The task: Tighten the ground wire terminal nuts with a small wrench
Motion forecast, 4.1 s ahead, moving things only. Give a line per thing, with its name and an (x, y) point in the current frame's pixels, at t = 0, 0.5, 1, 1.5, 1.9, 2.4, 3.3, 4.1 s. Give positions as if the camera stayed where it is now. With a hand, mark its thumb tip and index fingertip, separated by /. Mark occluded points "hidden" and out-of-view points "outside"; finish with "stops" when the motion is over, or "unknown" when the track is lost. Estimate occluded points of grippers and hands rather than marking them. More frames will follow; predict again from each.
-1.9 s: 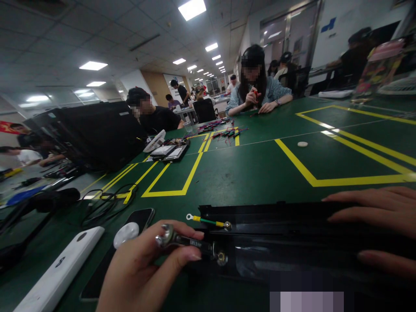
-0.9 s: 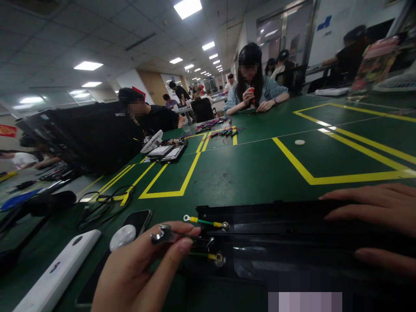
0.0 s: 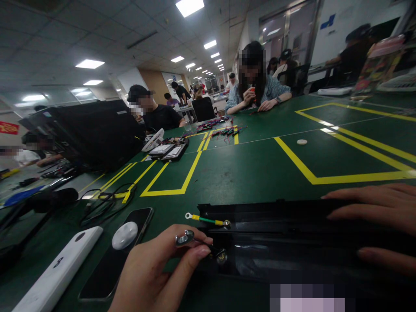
small silver open-end wrench: (196, 244) (198, 242) (199, 238) (197, 238) (197, 245) (196, 243) (196, 235) (196, 252)
left hand: (198, 244)/(208, 246) (198, 241)/(208, 244) (198, 236)/(209, 241) (196, 238)/(208, 237) (195, 246)/(207, 245) (193, 239)/(203, 244) (195, 230)/(202, 236) (197, 254)/(207, 249)
right hand: (356, 255)/(330, 211) (360, 257)/(332, 212) (356, 254)/(331, 211) (359, 256)/(332, 212) (361, 258)/(332, 213) (388, 279)/(358, 214) (358, 255)/(331, 211) (359, 258)/(332, 212)

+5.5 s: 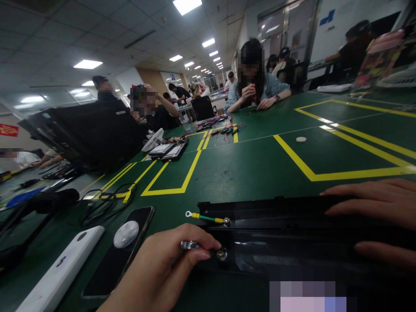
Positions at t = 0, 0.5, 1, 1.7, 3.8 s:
small silver open-end wrench: (199, 248) (177, 232) (198, 249) (197, 248) hidden
left hand: (200, 244)/(217, 250) (180, 235)/(183, 227) (197, 249)/(203, 242) (197, 247)/(205, 242) unknown
right hand: (369, 261)/(343, 208) (364, 256)/(342, 207) (359, 251)/(331, 207) stops

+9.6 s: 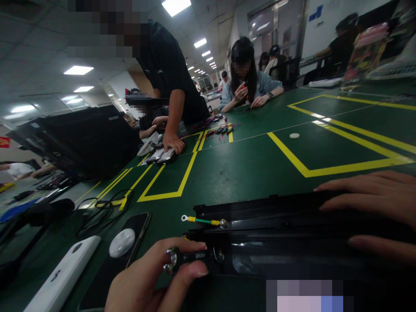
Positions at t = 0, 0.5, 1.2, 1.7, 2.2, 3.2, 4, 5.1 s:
small silver open-end wrench: hidden hidden (178, 239) (193, 234) (193, 237) (194, 249) (193, 245) (193, 250)
right hand: (354, 245)/(325, 203) (350, 244)/(322, 204) (353, 247)/(326, 205) (350, 244)/(324, 201) stops

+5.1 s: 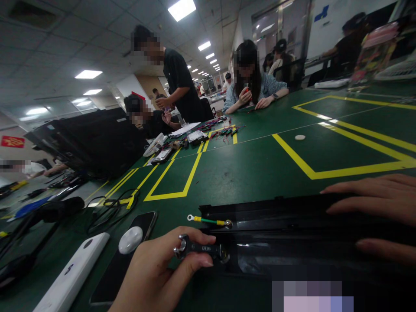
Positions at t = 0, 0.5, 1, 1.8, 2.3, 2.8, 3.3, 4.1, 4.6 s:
left hand: (204, 251)/(209, 245) (206, 254)/(213, 252) (204, 249)/(219, 248) (201, 245)/(214, 248) (201, 246)/(212, 249) (201, 244)/(212, 251) (200, 253)/(206, 246) (199, 251)/(209, 250) (199, 248)/(212, 250)
right hand: (358, 247)/(331, 205) (359, 247)/(331, 205) (399, 277)/(368, 211) (356, 247)/(329, 205) (356, 247)/(329, 204) (394, 269)/(361, 209) (360, 247)/(333, 205) (365, 259)/(340, 202) (360, 249)/(332, 205)

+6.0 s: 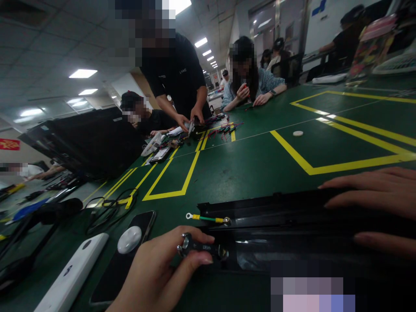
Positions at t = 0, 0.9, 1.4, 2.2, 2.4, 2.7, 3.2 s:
small silver open-end wrench: (202, 247) (202, 246) (194, 237) (198, 242) (198, 243) (198, 241) (199, 245)
left hand: (201, 248)/(210, 243) (202, 247)/(216, 245) (193, 236)/(205, 234) (198, 241)/(209, 244) (197, 242)/(209, 246) (199, 240)/(210, 245) (199, 245)/(208, 239)
right hand: (356, 242)/(330, 201) (384, 265)/(357, 204) (356, 243)/(330, 201) (381, 261)/(356, 200) (366, 253)/(342, 203) (356, 240)/(328, 199) (354, 240)/(327, 201)

